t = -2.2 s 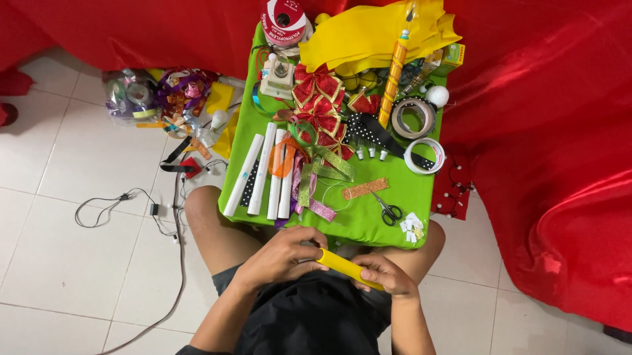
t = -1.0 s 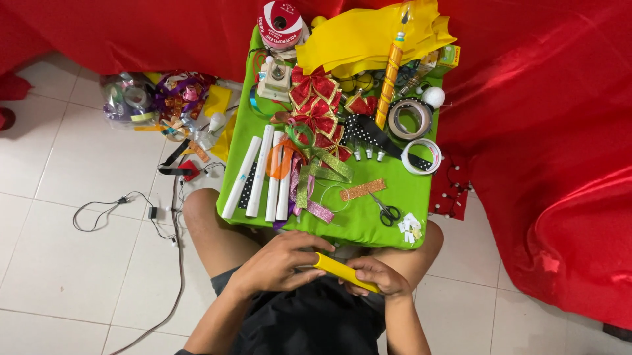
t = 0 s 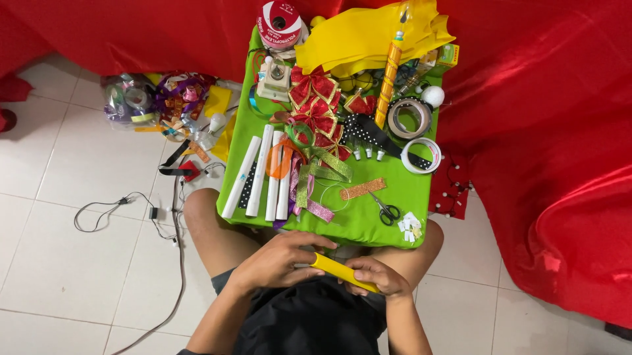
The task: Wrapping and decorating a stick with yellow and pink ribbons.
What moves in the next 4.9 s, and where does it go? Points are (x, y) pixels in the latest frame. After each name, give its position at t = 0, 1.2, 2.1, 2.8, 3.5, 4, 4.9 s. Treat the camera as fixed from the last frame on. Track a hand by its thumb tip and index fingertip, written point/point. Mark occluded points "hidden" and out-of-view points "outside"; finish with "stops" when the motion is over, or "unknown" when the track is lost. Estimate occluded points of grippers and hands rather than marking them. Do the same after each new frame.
yellow wrapped stick: (345, 273) (308, 230) (287, 200) (280, 211) (222, 174) (218, 172) (213, 182)
shiny teal ribbon: (255, 102) (255, 102) (255, 102) (255, 102) (293, 119) stops
left hand: (320, 274)/(316, 268) (314, 234)/(318, 215) (304, 213)/(302, 202) (296, 227)/(297, 216) (240, 182)/(239, 171) (236, 177)/(234, 168) (234, 186)/(231, 177)
right hand: (356, 274)/(342, 281) (332, 247)/(317, 242) (342, 223)/(333, 212) (325, 123)/(331, 101) (309, 146)/(311, 122) (340, 111)/(340, 100) (352, 91)/(356, 92)

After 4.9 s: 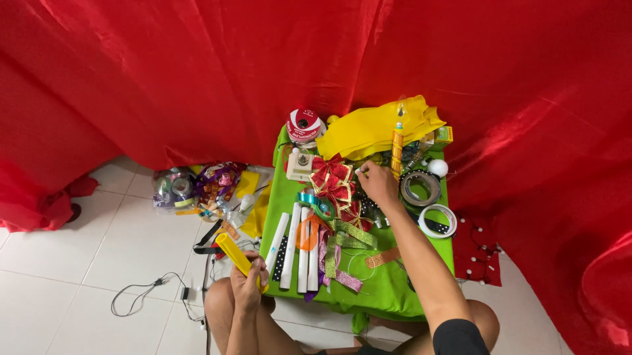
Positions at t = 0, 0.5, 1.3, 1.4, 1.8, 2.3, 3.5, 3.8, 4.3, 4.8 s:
yellow wrapped stick: (240, 259) (307, 286) (351, 304) (353, 305) (356, 303) (354, 302) (352, 300) (354, 300) (343, 291) (331, 300)
white and teal bulb socket: hidden (385, 222) (386, 273) (384, 276) (375, 280) (371, 278) (364, 276) (365, 276) (355, 266) (341, 269)
left hand: (258, 263)/(256, 254) (315, 305)/(318, 292) (353, 319)/(356, 313) (355, 320)/(359, 314) (357, 319)/(362, 312) (355, 319)/(361, 312) (353, 317)/(357, 314) (354, 317)/(358, 314) (346, 307)/(350, 303) (334, 311)/(340, 302)
right hand: (361, 173)/(365, 174) (390, 229)/(395, 221) (389, 279)/(389, 267) (387, 281)/(387, 269) (377, 288)/(373, 274) (369, 293)/(364, 270) (355, 299)/(357, 269) (357, 298)/(358, 272) (363, 281)/(363, 247) (391, 220)/(398, 220)

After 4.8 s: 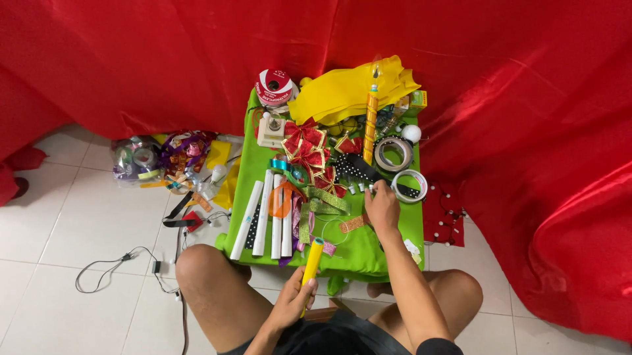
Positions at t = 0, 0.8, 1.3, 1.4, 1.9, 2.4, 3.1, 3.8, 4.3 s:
yellow wrapped stick: (310, 271) (317, 279) (329, 284) (330, 285) (333, 286) stops
white and teal bulb socket: (319, 241) (329, 248) (343, 255) (345, 256) (350, 261) (350, 261) (354, 262) stops
clear candle bulb: (373, 183) (371, 230) (355, 237) (356, 239) (358, 247) (359, 248) (363, 249) stops
left hand: (313, 281)/(319, 272) (321, 288)/(328, 281) (331, 293)/(338, 287) (331, 295)/(339, 288) (334, 298)/(341, 294) (334, 298)/(341, 293) (336, 301)/(340, 294) (336, 301)/(338, 290) (337, 302)/(339, 286)
right hand: (369, 191)/(376, 190) (372, 250)/(363, 229) (347, 255)/(366, 212) (350, 258)/(370, 212) (362, 255)/(365, 221) (371, 244)/(364, 222) (362, 248)/(362, 223) (367, 248)/(366, 225) (368, 249)/(369, 230)

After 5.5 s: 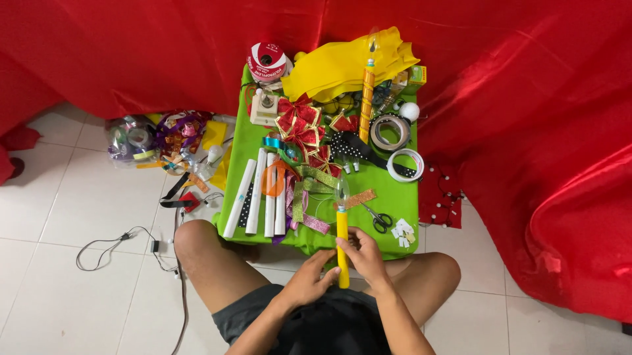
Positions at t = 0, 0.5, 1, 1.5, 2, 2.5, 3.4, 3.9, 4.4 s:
yellow wrapped stick: (343, 249) (354, 239) (351, 239) (353, 233) stops
white and teal bulb socket: (342, 209) (354, 200) hidden hidden hidden hidden (358, 196) stops
clear candle bulb: (342, 192) (355, 187) (361, 186) stops
pink glitter ribbon: (312, 222) (312, 222) (312, 222) (312, 222) (312, 222) (312, 222) (327, 201) (312, 230) (336, 248)
green glitter ribbon: (316, 181) (316, 181) (316, 181) (316, 181) (323, 195) (324, 181) stops
left hand: (337, 271)/(336, 252) (321, 265)/(325, 254) (321, 263)/(326, 254) (316, 260)/(320, 254) (317, 250)/(321, 244) (306, 250)/(308, 243) (306, 251)/(309, 245) (301, 232)/(319, 221) (269, 222)/(277, 215)
right hand: (340, 243)/(340, 232) (348, 229)/(363, 219) (344, 214)/(351, 201) (338, 187)/(337, 174) (340, 215)/(337, 204) (332, 217)/(339, 199) (352, 221)/(349, 216) (344, 277)/(344, 275) (418, 271)/(416, 269)

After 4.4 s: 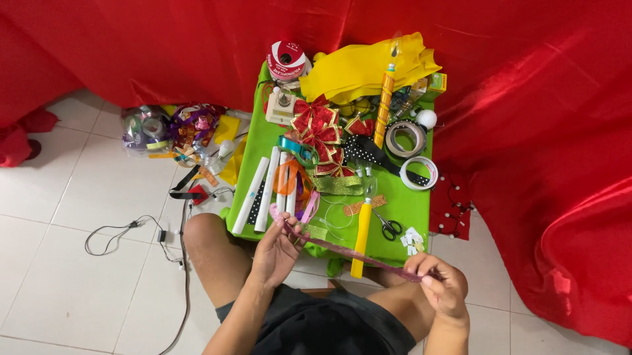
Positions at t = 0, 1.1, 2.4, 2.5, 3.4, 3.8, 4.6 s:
pink glitter ribbon: (346, 252) (358, 197) (333, 199) stops
green glitter ribbon: (337, 184) (337, 184) (353, 171) (352, 175) (327, 228) (321, 234) (288, 221)
left hand: (279, 221)/(287, 214) (307, 232)/(311, 230) (293, 234)/(297, 228) (302, 239)/(307, 232) (307, 218)/(307, 221) (297, 226)/(301, 217) (184, 215)/(191, 204)
right hand: (426, 281)/(423, 279) (385, 209)/(382, 207) (378, 181)/(384, 174) (376, 189)/(382, 185) (345, 254)/(346, 251) (351, 248)/(352, 243) (374, 234)/(379, 227)

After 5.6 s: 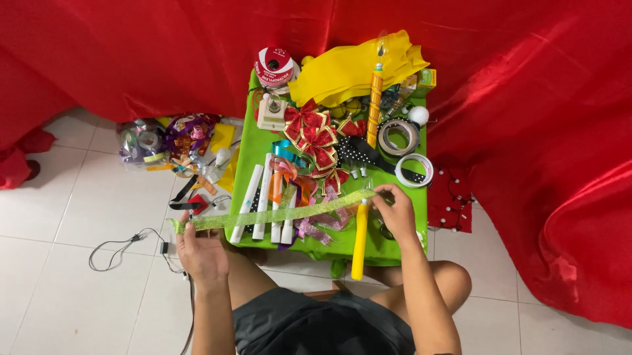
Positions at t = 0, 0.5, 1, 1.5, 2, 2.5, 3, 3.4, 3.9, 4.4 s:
yellow wrapped stick: (359, 242) (359, 242) (359, 242) (359, 242) (360, 244) (359, 246) (337, 249) (312, 263) (301, 263) (319, 258)
white and teal bulb socket: (365, 202) (365, 202) (365, 202) (365, 202) (363, 205) (361, 207) (354, 206) (314, 217) (297, 224) (300, 231)
clear candle bulb: (367, 185) (367, 185) (367, 185) (367, 185) (366, 192) (364, 193) (360, 187) (315, 197) (295, 208) (290, 216)
pink glitter ribbon: (320, 223) (320, 223) (318, 216) (372, 224) (458, 281) (496, 323) (447, 303) (369, 278) (321, 264) (341, 245)
green glitter ribbon: (278, 214) (284, 195) stops
left hand: (187, 222)/(186, 211) (273, 232)/(244, 201) (283, 240)/(281, 227) (288, 234)/(290, 227) (367, 241)/(359, 229) (365, 245)/(356, 219) (338, 243)/(340, 215) (314, 244)/(326, 235) (305, 237)/(312, 245) (312, 246)/(320, 236)
right hand: (374, 200)/(373, 192) (334, 195)/(341, 175) (343, 203)/(344, 196) (426, 234)/(426, 227) (555, 306)/(538, 296) outside/(579, 349) (520, 325)/(504, 306) (401, 263)/(394, 265) (358, 256)/(354, 251) (357, 250)/(354, 246)

